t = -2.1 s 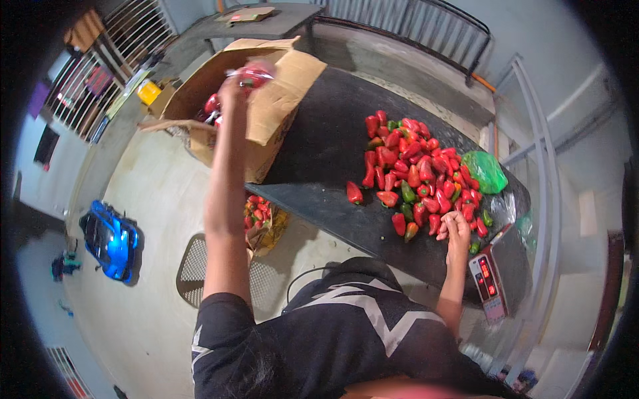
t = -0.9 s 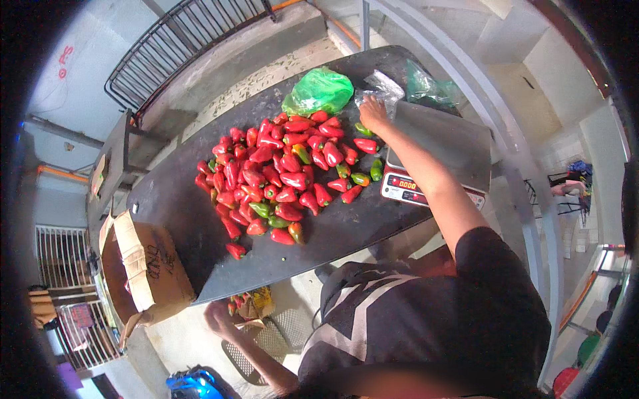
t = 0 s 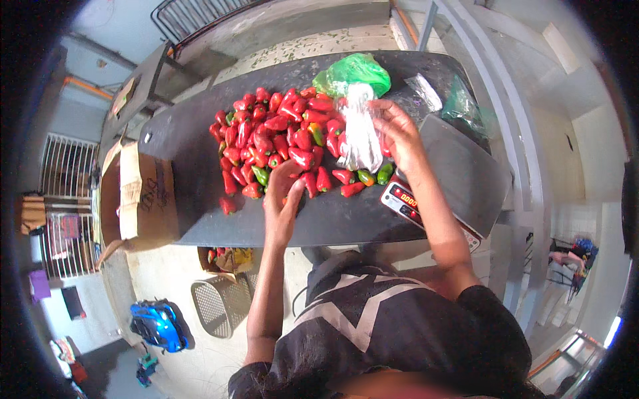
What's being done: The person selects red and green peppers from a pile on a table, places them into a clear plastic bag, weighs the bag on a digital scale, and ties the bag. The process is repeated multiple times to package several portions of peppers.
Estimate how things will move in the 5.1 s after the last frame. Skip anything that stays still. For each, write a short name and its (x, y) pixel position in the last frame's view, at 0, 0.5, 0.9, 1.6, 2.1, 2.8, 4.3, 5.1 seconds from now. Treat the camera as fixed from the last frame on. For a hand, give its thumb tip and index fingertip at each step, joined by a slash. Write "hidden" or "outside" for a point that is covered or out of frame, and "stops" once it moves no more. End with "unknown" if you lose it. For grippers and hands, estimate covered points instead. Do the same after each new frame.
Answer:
clear plastic bag: (358, 130) (310, 176) (316, 198) (250, 245) (244, 273) (266, 239) (251, 250) (296, 229)
red pepper with green stem: (227, 205) (227, 205) (227, 205) (227, 205) (232, 199) (403, 152) (456, 176) (456, 176)
glossy red pepper: (303, 158) (303, 158) (303, 158) (303, 158) (303, 158) (303, 158) (302, 157) (481, 180)
left hand: (300, 180)/(293, 164) (288, 185)/(288, 187) (316, 209)/(309, 202) (234, 258)/(233, 250) (230, 283)/(229, 278) (244, 241)/(245, 235) (229, 255)/(230, 248) (265, 221)/(269, 210)
right hand: (376, 121)/(370, 104) (332, 179)/(327, 140) (344, 201)/(323, 188) (263, 227)/(256, 216) (238, 209)/(231, 203) (395, 161)/(397, 138) (310, 166)/(305, 146) (472, 181)/(488, 180)

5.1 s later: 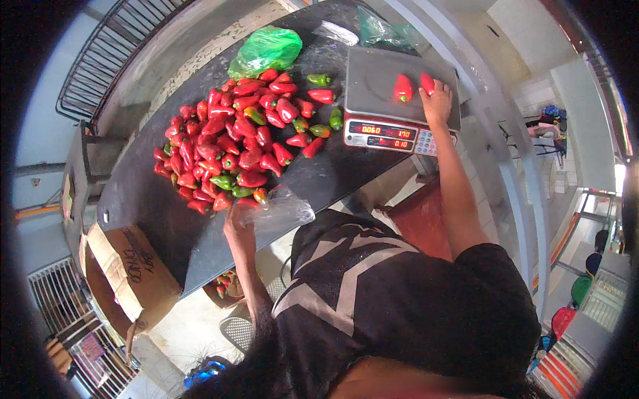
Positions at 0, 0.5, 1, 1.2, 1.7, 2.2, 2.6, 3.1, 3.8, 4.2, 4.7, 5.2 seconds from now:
clear plastic bag: (281, 211) (313, 198) (293, 215) (282, 236) (288, 247) (320, 222) (337, 155) (349, 145) (329, 165) (317, 148) (326, 134) (332, 139)
glossy red pepper: (427, 84) (424, 84) (425, 89) (425, 89) (425, 89) (421, 88) (418, 81) (404, 115) (342, 199) (334, 185) (331, 132) (330, 136)
left hand: (248, 221)/(246, 207) (281, 207)/(281, 194) (285, 228)/(283, 211) (279, 246)/(272, 233) (269, 262)/(264, 256) (287, 229)/(284, 216) (305, 164)/(302, 150) (327, 145)/(324, 132) (312, 172)/(313, 159) (299, 187)/(304, 173) (315, 180)/(323, 153) (331, 177)/(333, 170)
right hand: (420, 89)/(433, 81) (415, 94)/(428, 78) (309, 218)/(296, 199) (303, 228)/(291, 221) (306, 234)/(301, 228) (415, 96)/(419, 77) (415, 89)/(424, 72) (401, 128)/(395, 99) (333, 203)/(345, 182) (339, 170)/(327, 164) (349, 139)/(330, 136) (332, 140)/(326, 133)

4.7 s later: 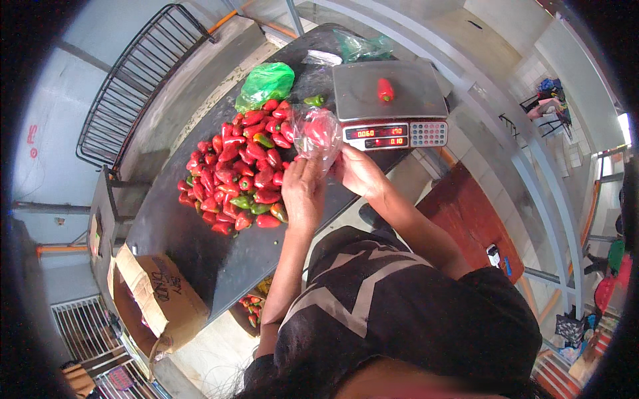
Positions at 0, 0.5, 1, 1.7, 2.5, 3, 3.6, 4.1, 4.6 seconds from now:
clear plastic bag: (318, 135) (325, 141) (334, 187) (331, 178) (323, 182) (321, 185) (322, 185) (319, 185) (314, 189)
red pepper with green stem: (385, 91) (385, 91) (385, 91) (382, 92) (329, 177) (322, 187) (320, 188) (316, 187) (311, 193)
glossy red pepper: (319, 131) (321, 136) (326, 179) (328, 176) hidden hidden hidden hidden hidden
left hand: (315, 176)/(316, 150) (331, 174)/(330, 166) (328, 193)/(323, 187) (314, 185)/(308, 178) (312, 185)/(305, 178) (308, 188)/(304, 179) (306, 189)/(304, 180) (303, 188)/(300, 179) (298, 192)/(295, 186)
right hand: (338, 137)/(323, 138) (326, 142)/(322, 139) (330, 177)/(325, 180) (382, 92)/(372, 77) (331, 187)/(324, 171) (315, 198)/(311, 188) (315, 192)/(311, 187) (317, 190)/(313, 178) (318, 187)/(308, 184)

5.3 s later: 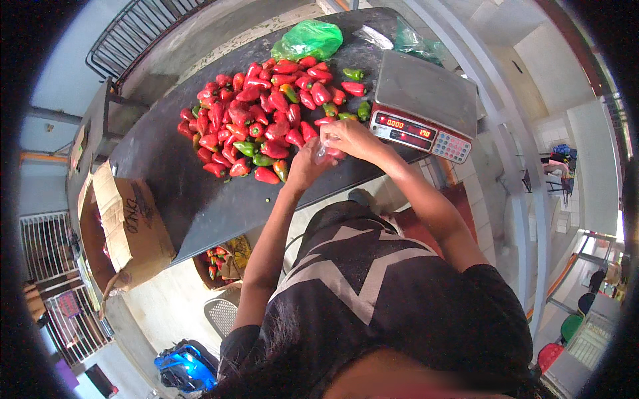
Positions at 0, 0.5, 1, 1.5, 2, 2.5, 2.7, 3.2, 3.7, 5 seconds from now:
clear plastic bag: (329, 151) (327, 153) (304, 151) (307, 125) (329, 100) (312, 132) (306, 121) (316, 128) (309, 144) (312, 167)
red pepper with green stem: (334, 153) (325, 165) (324, 175) (308, 160) (323, 144) (313, 168) (306, 159) (315, 170) (302, 166) (300, 188)
glossy red pepper: hidden hidden hidden (327, 133) hidden hidden hidden (333, 155) (313, 152) (324, 164)
left hand: (330, 156)/(323, 141) (331, 139)/(328, 128) (330, 158)/(323, 137) (286, 117)/(300, 127) (323, 129)/(325, 116) (206, 109)/(206, 93) (297, 162)/(287, 126) (314, 141)/(323, 152) (304, 143)/(309, 149) (314, 156)/(308, 151)
right hand: (326, 140)/(329, 137) (325, 169)/(315, 148) (289, 147)/(286, 143) (363, 43)/(354, 32) (313, 164)/(303, 135) (313, 148)/(307, 148) (302, 142)/(293, 129) (317, 81)/(309, 84) (316, 104)/(315, 95) (373, 117)/(372, 112)

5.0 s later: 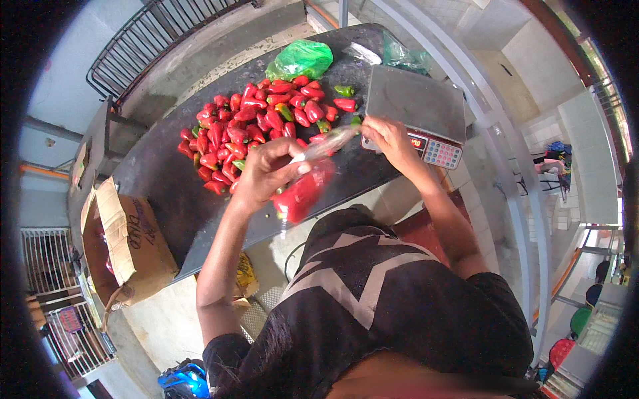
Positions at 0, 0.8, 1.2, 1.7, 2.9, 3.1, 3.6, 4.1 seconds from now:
clear plastic bag: (308, 180) (322, 138) (380, 125) (345, 102) (334, 120) (338, 125) (347, 130) (341, 118)
red pepper with green stem: (297, 199) (324, 144) (385, 132) (349, 105) (336, 122) (339, 125) (350, 136) (344, 126)
left hand: (308, 168)/(302, 163) (308, 127)/(301, 125) (371, 104)/(366, 101) (332, 94)/(322, 95) (318, 122)/(315, 123) (321, 123)/(317, 125) (338, 119)/(335, 117) (336, 109)/(333, 102)
right hand: (363, 129)/(361, 125) (329, 119)/(331, 116) (374, 87)/(358, 93) (339, 112)/(335, 120) (334, 145)/(338, 152) (342, 148)/(340, 145) (347, 102)/(342, 99) (338, 88)/(336, 99)

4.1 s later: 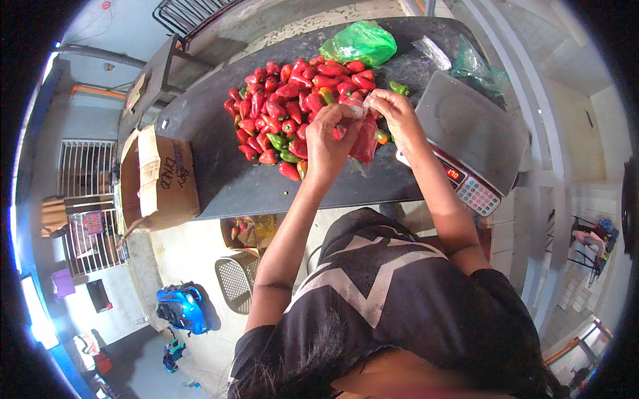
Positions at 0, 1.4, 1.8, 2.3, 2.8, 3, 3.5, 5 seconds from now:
clear plastic bag: (362, 133) (366, 114) (363, 129) (369, 135) (364, 136) (365, 137) (366, 142) (315, 142)
left hand: (357, 122)/(356, 114) (373, 131)/(362, 100) (352, 114)/(349, 101) (351, 112)/(347, 107) (356, 118)/(350, 111) (358, 117)/(353, 111) (365, 129)/(362, 120) (316, 137)/(309, 127)
right hand: (370, 96)/(366, 108) (372, 103)/(369, 90) (365, 108)/(366, 103) (364, 109)/(366, 99) (362, 109)/(365, 105) (364, 111)/(365, 107) (374, 123)/(376, 116) (320, 131)/(320, 122)

